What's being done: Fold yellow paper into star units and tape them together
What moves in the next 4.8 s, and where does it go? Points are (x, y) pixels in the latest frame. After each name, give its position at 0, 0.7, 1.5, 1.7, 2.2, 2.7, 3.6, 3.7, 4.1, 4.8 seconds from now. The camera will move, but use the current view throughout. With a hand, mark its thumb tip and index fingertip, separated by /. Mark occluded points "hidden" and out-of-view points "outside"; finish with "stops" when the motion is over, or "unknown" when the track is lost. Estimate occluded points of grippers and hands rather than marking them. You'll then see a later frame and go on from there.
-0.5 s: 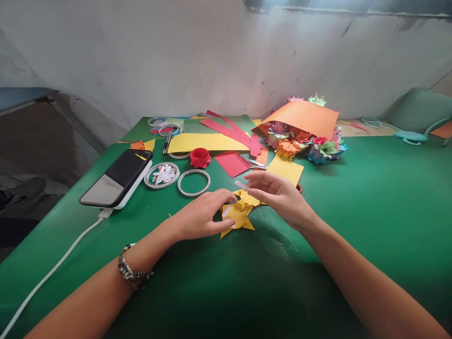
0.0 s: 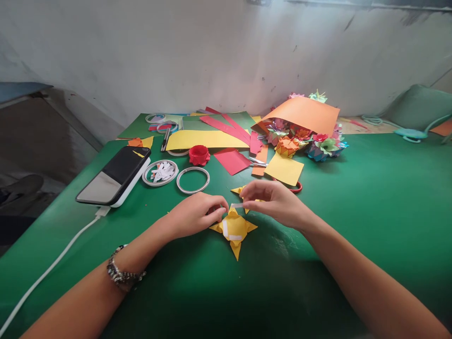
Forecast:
white tape roll: (193, 180) (193, 180) (193, 180) (193, 180) (193, 180) (193, 180) (195, 176) (193, 177) (205, 173) (233, 188)
yellow paper star with tape strips: (234, 227) (233, 233) (235, 236) (235, 237) (235, 238) (235, 238) (234, 238) (236, 236) (239, 231) (239, 231)
short white tape strip: (237, 205) (231, 223) (231, 227) (231, 228) (231, 228) (231, 229) (232, 227) (232, 226) hidden hidden
left hand: (225, 212)/(228, 217) (226, 220)/(226, 226) (229, 227)/(224, 231) (227, 228)/(221, 232) (226, 229)/(218, 231) (228, 230)/(218, 230) (204, 195)/(204, 186) (201, 193)/(201, 183) (209, 186)/(207, 188) (237, 213)/(245, 208)
right hand: (241, 204)/(241, 199) (237, 220)/(238, 220) (240, 222)/(240, 224) (239, 223)/(239, 225) (239, 225)/(238, 228) (241, 225)/(238, 223) (237, 231)/(235, 222) (238, 228)/(235, 223) (240, 202)/(235, 201) (244, 202)/(233, 199)

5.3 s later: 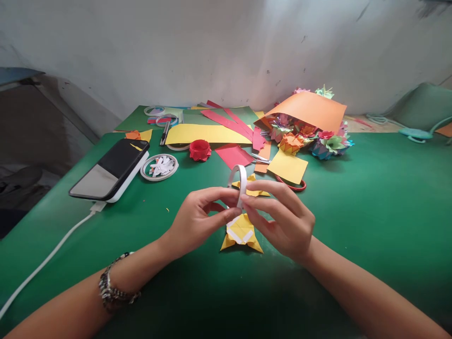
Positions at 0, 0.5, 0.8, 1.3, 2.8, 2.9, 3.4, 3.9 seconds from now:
white tape roll: (237, 186) (235, 191) (239, 202) (225, 185) (246, 195) (247, 196) (237, 182) (166, 148)
plain yellow paper star: (250, 186) (250, 186) (250, 186) (250, 186) (250, 186) (250, 186) (244, 180) (241, 178)
left hand: (242, 208)/(247, 199) (245, 216)/(244, 214) (242, 217)/(241, 224) (236, 201)/(240, 210) (242, 204)/(240, 189) (242, 206)/(243, 196) (222, 192)/(224, 196) (170, 160)/(168, 164)
right hand: (250, 204)/(240, 205) (248, 205)/(244, 210) (249, 212)/(248, 216) (244, 200)/(241, 208) (254, 182)/(252, 162) (253, 182)/(252, 169) (260, 176)/(261, 177) (258, 177)/(260, 177)

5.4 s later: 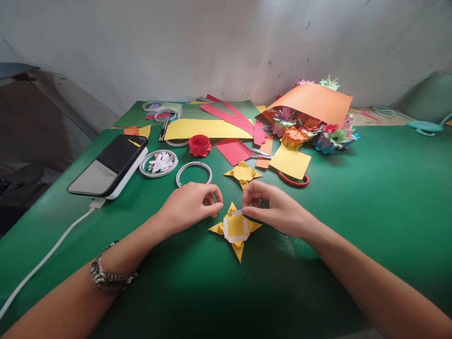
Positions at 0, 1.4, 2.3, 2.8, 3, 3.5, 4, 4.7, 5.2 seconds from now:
yellow paper star with tape strips: (236, 227) (235, 233) (236, 229) (240, 202) (241, 206) (244, 201) (243, 202) (243, 201) (236, 206)
short white tape strip: (237, 213) (230, 220) (232, 217) hidden hidden hidden hidden hidden hidden
left hand: (222, 206)/(220, 209) (224, 219)/(220, 224) (229, 210)/(225, 214) (243, 194)/(240, 198) (242, 194)/(240, 199) (238, 192)/(240, 193) (239, 196)/(242, 196) (238, 192)/(238, 195) (234, 192)/(233, 198)
right hand: (244, 210)/(244, 203) (238, 218)/(241, 216) (243, 210)/(233, 210) (254, 189)/(250, 192) (248, 191)/(243, 192) (244, 192)/(241, 191) (246, 191)/(245, 195) (247, 194)/(238, 196) (242, 197)/(231, 197)

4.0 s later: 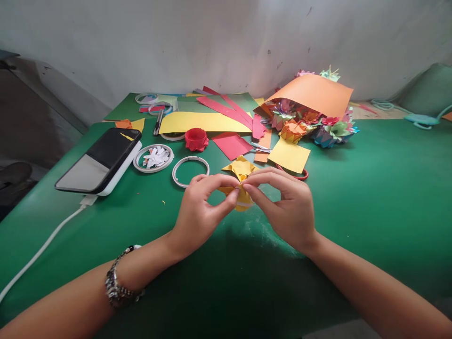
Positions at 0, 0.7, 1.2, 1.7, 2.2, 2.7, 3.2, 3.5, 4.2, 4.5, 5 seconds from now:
yellow paper star with tape strips: (242, 197) (242, 196) (235, 201) (242, 199) (245, 198) (245, 190) (216, 188) (216, 189) (227, 186) (231, 185) (235, 172)
left hand: (237, 190)/(241, 190) (236, 187)/(237, 190) (232, 187)/(231, 193) (235, 189)/(235, 196) (236, 191)/(239, 197) (231, 183)/(231, 188) (214, 173)/(217, 172) (213, 173)/(216, 172) (224, 171)/(223, 174) (226, 168)/(225, 174) (227, 175)/(223, 177)
right hand: (244, 186)/(244, 189) (246, 188)/(237, 190) (241, 192)/(229, 192) (243, 190)/(234, 190) (243, 187)/(243, 193) (262, 164)/(261, 169) (148, 144)/(147, 149) (156, 134)/(151, 142) (226, 173)/(221, 161) (231, 171)/(232, 161) (239, 161)/(239, 153)

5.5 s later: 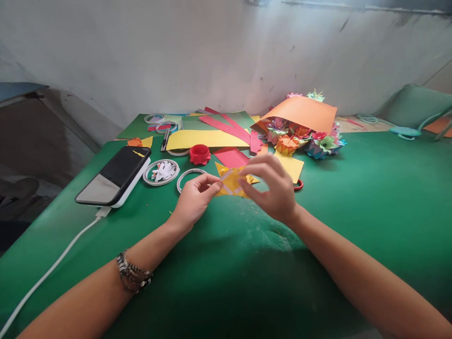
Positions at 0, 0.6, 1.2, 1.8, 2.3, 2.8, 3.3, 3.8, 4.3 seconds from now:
yellow paper star with tape strips: (233, 183) (236, 183) (235, 184) (236, 187) (236, 187) (218, 193) (229, 191) (234, 191) (236, 183)
left hand: (224, 183)/(222, 185) (226, 182)/(227, 185) (225, 184)/(228, 189) (227, 186)/(229, 191) (225, 186)/(224, 191) (217, 188)/(215, 195) (219, 185)/(220, 190) (228, 182)/(229, 188) (230, 185)/(227, 191)
right hand: (241, 175)/(239, 175) (227, 181)/(227, 182) (227, 183)/(228, 186) (233, 178)/(234, 185) (248, 160)/(247, 166) (162, 157)/(162, 166) (160, 143)/(168, 150) (232, 180)/(228, 169) (241, 169)/(240, 157)

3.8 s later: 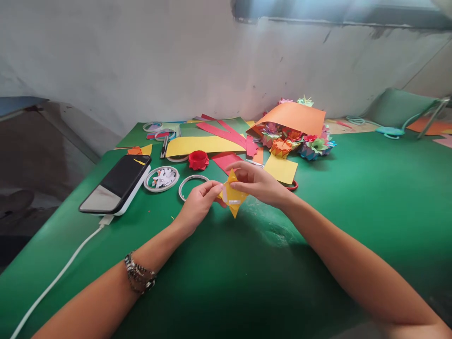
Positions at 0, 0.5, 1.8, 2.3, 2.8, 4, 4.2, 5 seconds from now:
left hand: (227, 186)/(228, 191) (229, 189)/(226, 195) (225, 190)/(226, 194) (224, 191)/(226, 194) (225, 190)/(225, 194) (224, 190)/(226, 192) (225, 191)/(227, 195) (218, 189)/(218, 194)
right hand: (231, 184)/(226, 174) (238, 173)/(237, 163) (227, 187)/(228, 192) (228, 186)/(228, 192) (229, 186)/(225, 191) (224, 189)/(229, 192) (228, 187)/(231, 193) (228, 179)/(230, 183)

